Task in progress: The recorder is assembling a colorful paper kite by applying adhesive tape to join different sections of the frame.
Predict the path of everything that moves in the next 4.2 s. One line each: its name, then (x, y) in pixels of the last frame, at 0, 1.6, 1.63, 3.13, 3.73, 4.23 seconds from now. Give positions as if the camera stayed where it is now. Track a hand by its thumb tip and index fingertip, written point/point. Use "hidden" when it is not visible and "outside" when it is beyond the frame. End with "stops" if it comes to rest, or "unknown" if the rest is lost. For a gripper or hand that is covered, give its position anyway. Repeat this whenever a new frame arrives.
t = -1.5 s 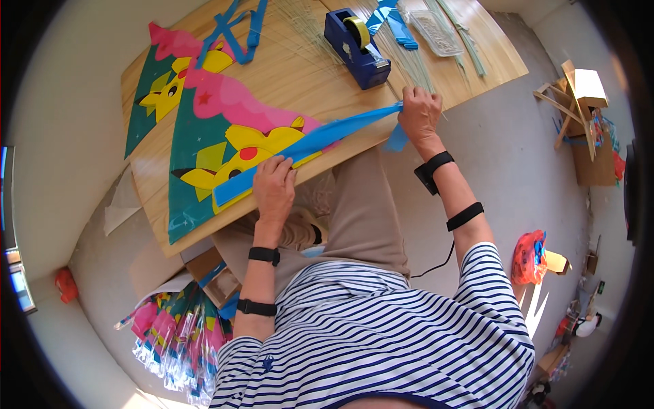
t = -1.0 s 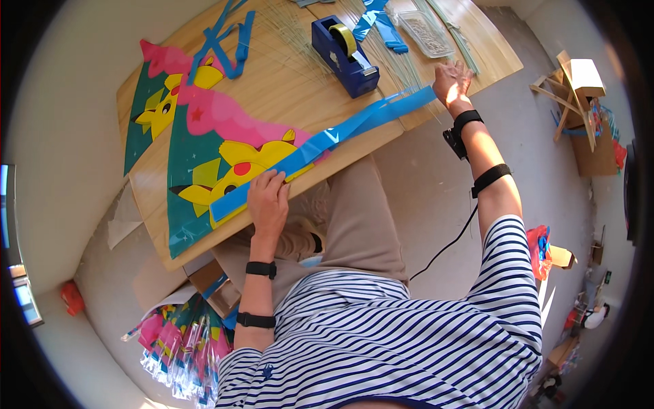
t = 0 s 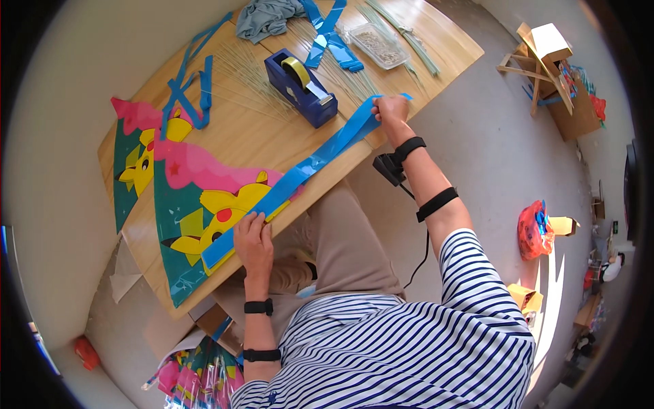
long blue plastic kite-tail ribbon: (307, 169) (290, 182) (288, 184) (265, 203) stops
left hand: (267, 227)/(262, 215) (287, 224)/(271, 204) (288, 224)/(271, 203) (283, 228)/(273, 213) (285, 227)/(265, 206) (292, 223)/(270, 206)
right hand: (372, 97)/(374, 105) (348, 90)/(349, 92) (335, 94)/(336, 96) (211, 206)/(210, 201) (214, 222)/(214, 217) (225, 240)/(225, 228)

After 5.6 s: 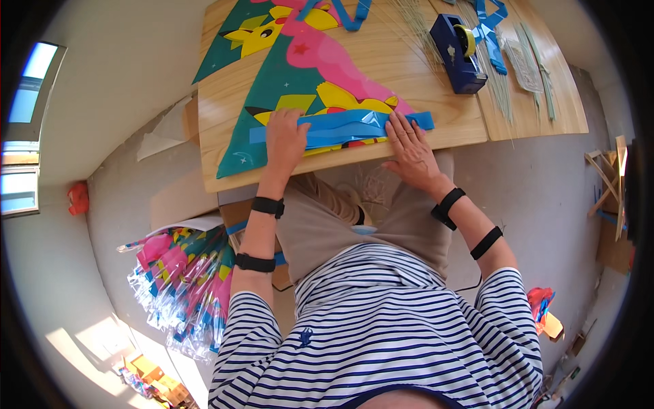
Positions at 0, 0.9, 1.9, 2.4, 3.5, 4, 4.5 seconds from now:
left hand: (308, 126)/(303, 114) (294, 130)/(291, 125) (292, 136)/(291, 123) (304, 147)/(316, 133) (330, 130)/(308, 120) (335, 135)/(329, 127) (348, 138)/(331, 127)

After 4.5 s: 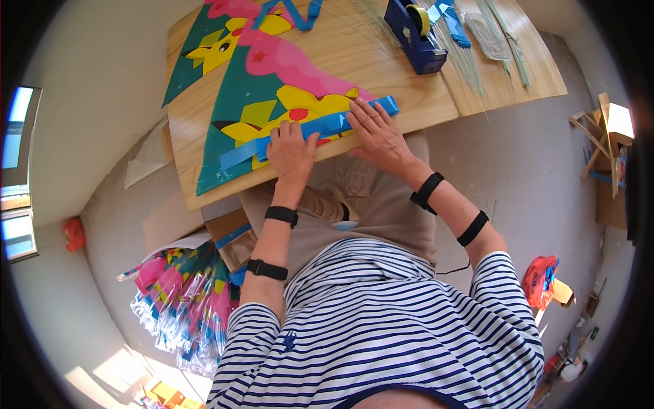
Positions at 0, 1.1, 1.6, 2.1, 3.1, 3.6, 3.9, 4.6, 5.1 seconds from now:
long blue plastic kite-tail ribbon: (317, 128) (320, 127) (321, 125) (313, 128) (304, 135) stops
left hand: (316, 137)/(298, 129) (314, 137)/(296, 130) (325, 132)/(300, 127) (324, 132)/(300, 126) (265, 143)/(256, 152) (262, 144)/(252, 152) (261, 144)/(249, 153) (251, 147)/(242, 155) (252, 152)/(240, 159)
right hand: (353, 154)/(348, 114) (350, 155)/(353, 112) (349, 154)/(358, 108) (329, 162)/(330, 117) unknown

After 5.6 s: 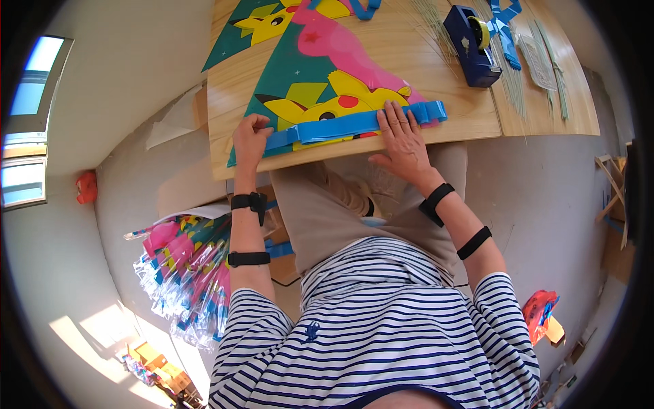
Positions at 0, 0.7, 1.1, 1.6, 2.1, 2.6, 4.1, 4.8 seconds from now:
left hand: (274, 130)/(268, 121) (301, 136)/(290, 130) (286, 137)/(281, 130) (287, 127)/(291, 116) (287, 123)/(290, 115) (273, 135)/(267, 133) (325, 148)/(326, 132) (342, 150)/(342, 130)

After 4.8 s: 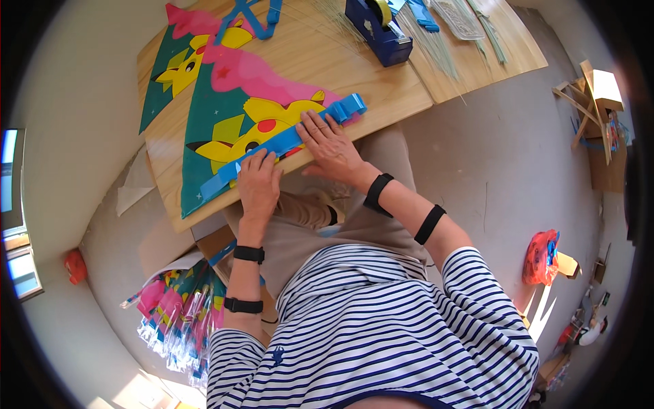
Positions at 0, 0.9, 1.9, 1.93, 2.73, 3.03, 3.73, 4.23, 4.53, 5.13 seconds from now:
long blue plastic kite-tail ribbon: (283, 141) (285, 139) (281, 139) (281, 139) (269, 138) (253, 154) (265, 148) (242, 159) (253, 153) (249, 154)
left hand: (279, 172)/(273, 153) (288, 167)/(280, 144) (281, 169)/(269, 146) (278, 170)/(266, 147) (167, 147)/(167, 135) (145, 200)/(143, 191) (256, 148)/(243, 131) (189, 179)/(174, 180) (213, 178)/(201, 171) (320, 118)/(314, 100)
right hand: (306, 171)/(299, 125) (307, 167)/(300, 122) (339, 113)/(327, 102) (338, 111)/(328, 103) (350, 111)/(343, 91) (349, 114)/(338, 96) (351, 109)/(341, 94) (357, 111)/(347, 97) (374, 99)/(371, 84) (362, 119)/(365, 117)

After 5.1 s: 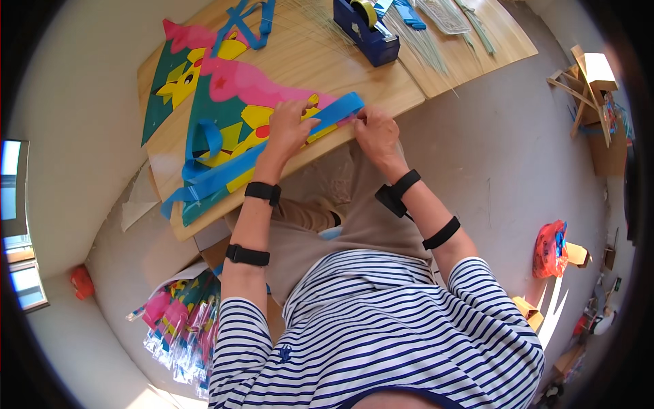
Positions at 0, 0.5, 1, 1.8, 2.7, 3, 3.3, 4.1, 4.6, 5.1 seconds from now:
long blue plastic kite-tail ribbon: (247, 161) (233, 168) (229, 168) (238, 161) (253, 155) (254, 155) (254, 156) (231, 167) (255, 154) (252, 161)
left hand: (315, 121)/(308, 105) (335, 98)/(325, 101) (333, 95)/(323, 99) (325, 106)/(313, 108) (325, 118)/(314, 115) (324, 118)/(316, 114) (325, 118)/(317, 112) (310, 136)/(295, 130) (228, 168)/(220, 165) (206, 168)/(213, 156)
right hand: (356, 120)/(359, 118) (342, 152)/(337, 127) (332, 154)/(328, 122) (338, 144)/(349, 111) (348, 137)/(351, 111) (348, 134)/(351, 111) (356, 127)/(366, 111) (331, 159)/(336, 110) (337, 157)/(338, 108) (341, 154)/(339, 106)

